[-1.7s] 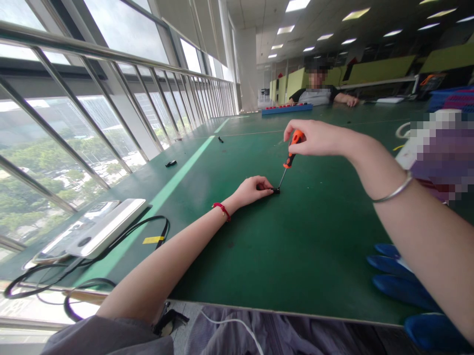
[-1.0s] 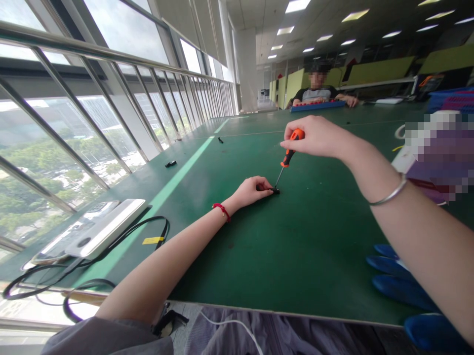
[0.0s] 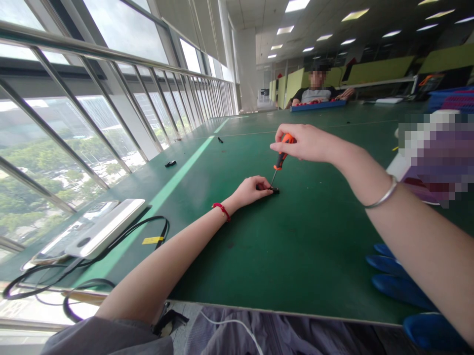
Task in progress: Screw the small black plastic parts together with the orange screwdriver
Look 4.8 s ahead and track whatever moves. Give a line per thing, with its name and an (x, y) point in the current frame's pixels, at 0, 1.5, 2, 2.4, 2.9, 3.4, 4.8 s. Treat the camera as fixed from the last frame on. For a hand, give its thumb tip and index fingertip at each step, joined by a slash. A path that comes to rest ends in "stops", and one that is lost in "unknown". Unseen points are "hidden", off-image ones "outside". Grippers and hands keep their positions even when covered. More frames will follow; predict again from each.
orange and black screwdriver: (281, 161) (283, 163) (287, 160) (288, 161) (286, 161) (278, 162) (299, 191)
right hand: (273, 150)/(279, 149) (279, 154)/(282, 153) (284, 154)/(284, 149) (283, 148)/(287, 150) (285, 151)/(286, 150) (273, 154)/(275, 152) (293, 191)/(294, 196)

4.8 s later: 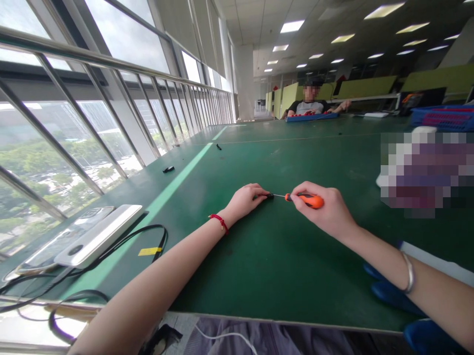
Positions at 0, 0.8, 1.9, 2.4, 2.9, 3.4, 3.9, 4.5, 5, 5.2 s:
orange and black screwdriver: (298, 198) (301, 197) (299, 197) (300, 197) (300, 199) (300, 199) (295, 196) (294, 201) (282, 188) (281, 190)
right hand: (292, 198)/(293, 203) (298, 195)/(301, 197) (295, 196)/(298, 189) (293, 199)/(300, 183) (292, 196)/(298, 197) (293, 197)/(296, 193) (292, 200)/(293, 189) (292, 197)/(291, 203) (281, 196)/(279, 192) (279, 202)/(278, 197)

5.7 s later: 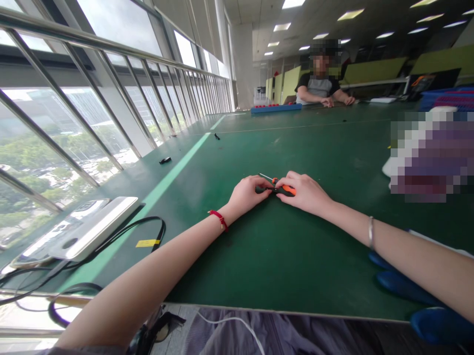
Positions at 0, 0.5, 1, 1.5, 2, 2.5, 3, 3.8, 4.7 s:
small black plastic part: (269, 189) (264, 185) (250, 177) (177, 179) stops
left hand: (269, 191)/(273, 190) (263, 185)/(265, 185) (249, 182)/(250, 181) (178, 179)/(176, 179) (174, 177)/(170, 176) (174, 177)/(171, 174) (173, 177)/(168, 174) (173, 175)/(170, 173) (175, 180)/(173, 178)

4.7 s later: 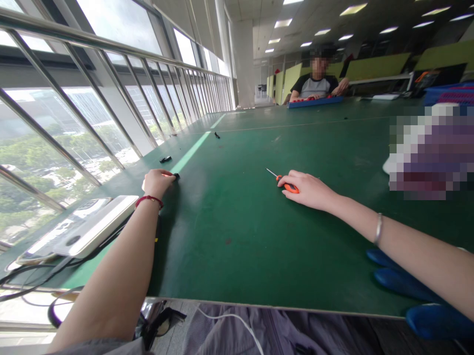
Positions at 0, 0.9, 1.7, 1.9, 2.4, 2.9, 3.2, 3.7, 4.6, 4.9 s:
orange and black screwdriver: (282, 180) (290, 182) (287, 184) (286, 183) (289, 176) (290, 186) (290, 182) (292, 186) stops
small black plastic part: (176, 177) (256, 180) (255, 183) stops
left hand: (175, 179)/(173, 177) (253, 183)/(256, 182) (254, 186)/(256, 185) (255, 186)/(257, 185) (256, 187)/(258, 186) stops
right hand: (285, 191)/(280, 188) (285, 178)/(287, 187) (284, 182)/(284, 190) (283, 183)/(285, 177) (286, 182)/(293, 168) (284, 183)/(290, 172) (283, 184)/(293, 163) (283, 184)/(288, 176) stops

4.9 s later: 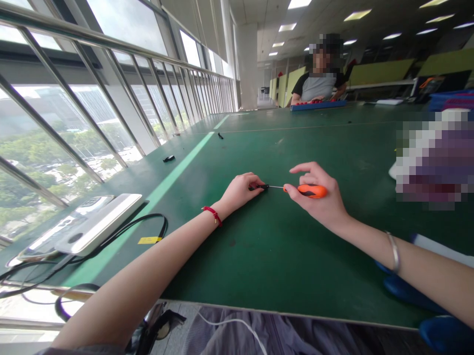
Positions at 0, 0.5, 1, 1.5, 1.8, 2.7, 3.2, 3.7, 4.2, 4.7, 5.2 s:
orange and black screwdriver: (297, 189) (297, 189) (296, 190) (295, 183) (297, 189) (302, 176) (302, 177) (305, 175) (304, 174) (304, 171) (304, 168)
small black plastic part: (262, 186) (263, 186) (263, 187) (263, 187) (263, 187) (269, 181) (269, 175) stops
left hand: (262, 190)/(264, 189) (263, 190)/(264, 189) (263, 190)/(264, 189) (263, 190)/(265, 189) (262, 190)/(264, 189) (270, 184)/(271, 184) (271, 177)/(272, 178) stops
right hand: (287, 188)/(292, 179) (289, 188)/(293, 182) (288, 188)/(291, 183) (291, 187)/(295, 175) (290, 187)/(293, 183) (296, 180)/(303, 166) (297, 177)/(300, 171) (298, 176)/(300, 172) (296, 176)/(298, 171) (296, 172)/(298, 166) (299, 171)/(302, 164)

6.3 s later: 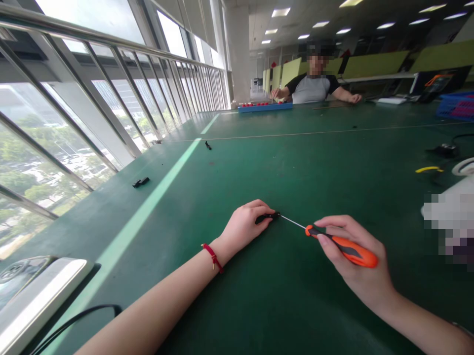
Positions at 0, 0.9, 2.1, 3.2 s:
orange and black screwdriver: (327, 239) (326, 229) (328, 234) (329, 234)
right hand: (317, 236)/(318, 228) (318, 236)/(327, 219) stops

